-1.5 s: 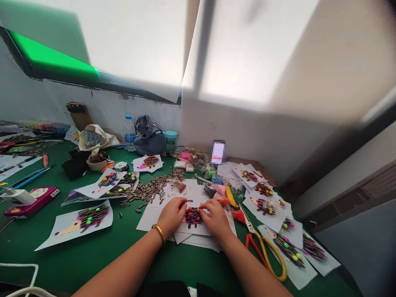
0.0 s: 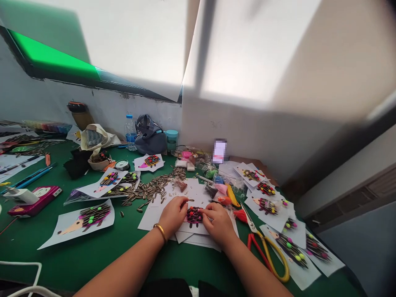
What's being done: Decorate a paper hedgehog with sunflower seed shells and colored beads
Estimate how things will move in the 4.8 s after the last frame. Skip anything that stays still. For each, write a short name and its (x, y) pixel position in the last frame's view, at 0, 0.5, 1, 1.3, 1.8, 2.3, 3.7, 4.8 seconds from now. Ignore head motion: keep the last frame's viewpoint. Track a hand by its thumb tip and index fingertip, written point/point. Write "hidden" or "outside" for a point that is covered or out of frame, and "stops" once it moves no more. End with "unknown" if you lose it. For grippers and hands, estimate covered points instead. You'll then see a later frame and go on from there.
paper hedgehog card with seed shells and red and pink beads: (194, 217) (194, 217) (194, 217) (194, 217) (194, 215) (194, 206) (205, 195) (159, 160)
left hand: (186, 204)/(189, 201) (186, 204)/(189, 201) (185, 203)/(188, 200) (177, 195)/(181, 193) (178, 202)/(178, 202) (176, 195)/(177, 197) (193, 204)/(191, 201) (158, 165)/(158, 159)
right hand: (205, 214)/(198, 212) (205, 213)/(198, 210) (215, 210)/(209, 203) (216, 212)/(208, 206) (213, 211)/(208, 203) (212, 206)/(208, 199) (219, 198)/(217, 197) (216, 200)/(213, 198)

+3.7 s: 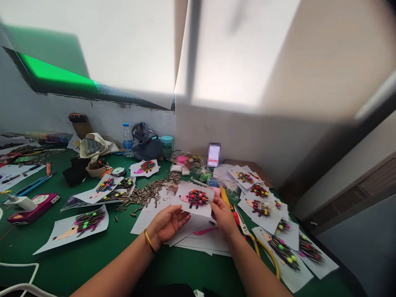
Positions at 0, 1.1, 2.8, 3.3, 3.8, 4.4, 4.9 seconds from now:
paper hedgehog card with seed shells and red and pink beads: (195, 199) (154, 166) hidden (135, 173) stops
small plastic bag of brown clay: (173, 189) (173, 189) (173, 189) (175, 190) (178, 187) (215, 193) (213, 193)
blank white paper sheet: (181, 226) (181, 226) (181, 226) (181, 226) (181, 226) (182, 218) (172, 211)
left hand: (184, 208)/(182, 205) (153, 171)/(154, 165) unknown
right hand: (210, 202)/(209, 201) (207, 204)/(205, 202) (204, 206)/(203, 204) (204, 207)/(202, 204) (205, 207)/(203, 203) (219, 199)/(220, 187) (216, 212)/(212, 204)

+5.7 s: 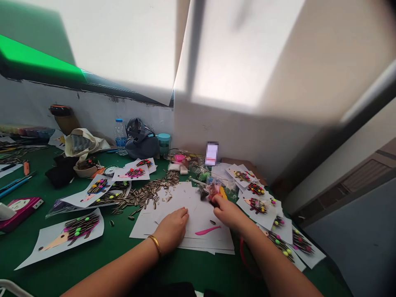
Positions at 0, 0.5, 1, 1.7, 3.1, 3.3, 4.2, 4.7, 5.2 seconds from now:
pink plastic clay knife: (207, 230) (207, 208) hidden hidden (209, 205) stops
black pen: hidden hidden (206, 196) (203, 209) (194, 220) (194, 220) (198, 217) stops
left hand: (183, 225)/(191, 218) (183, 226)/(190, 220) (190, 228)/(194, 228) (183, 222)/(184, 215) (175, 214)/(178, 208) stops
right hand: (217, 210)/(213, 206) (213, 212)/(210, 209) (208, 204)/(203, 187) (196, 205)/(195, 201) (185, 220)/(182, 222) (186, 219)/(182, 221) (190, 216)/(187, 217) stops

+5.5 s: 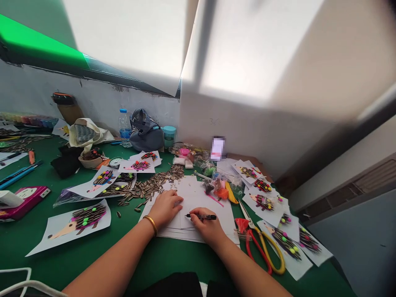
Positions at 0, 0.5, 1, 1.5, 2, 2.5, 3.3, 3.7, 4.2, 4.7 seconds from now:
black pen: (202, 216) (201, 217) (202, 216) (206, 215) (209, 212) (209, 212) (209, 210) stops
right hand: (193, 215)/(189, 215) (192, 216)/(188, 215) (194, 215)/(190, 216) (198, 213)/(195, 216) (201, 211)/(198, 215) (202, 211)/(199, 215) (201, 208)/(198, 207) stops

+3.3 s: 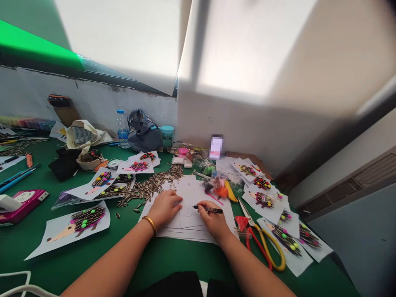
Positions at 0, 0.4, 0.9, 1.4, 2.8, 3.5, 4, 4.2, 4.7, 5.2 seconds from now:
left hand: (180, 206)/(183, 201) (181, 206)/(183, 200) (181, 206)/(183, 201) (181, 206)/(183, 201) (181, 206)/(183, 200) (181, 206)/(183, 200) (181, 206)/(183, 200) (181, 206)/(183, 200) (181, 206)/(183, 200) (187, 218)/(186, 201)

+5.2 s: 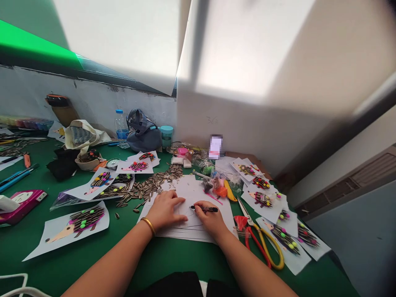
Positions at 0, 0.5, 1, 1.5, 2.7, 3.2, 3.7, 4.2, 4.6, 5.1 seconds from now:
black pen: (204, 208) (205, 206) (212, 204) (219, 203) (211, 211) (217, 207) (221, 204) (221, 205) (223, 205) (215, 211)
left hand: (187, 218)/(185, 201) (186, 227)/(185, 201) stops
right hand: (197, 207)/(193, 206) (199, 204)/(195, 203) (206, 200)/(202, 200) (213, 202)/(210, 204) (203, 209)/(200, 212) (212, 207)/(208, 209) (216, 203)/(212, 206) (216, 203)/(212, 206) (217, 203)/(212, 206) (208, 210)/(204, 213)

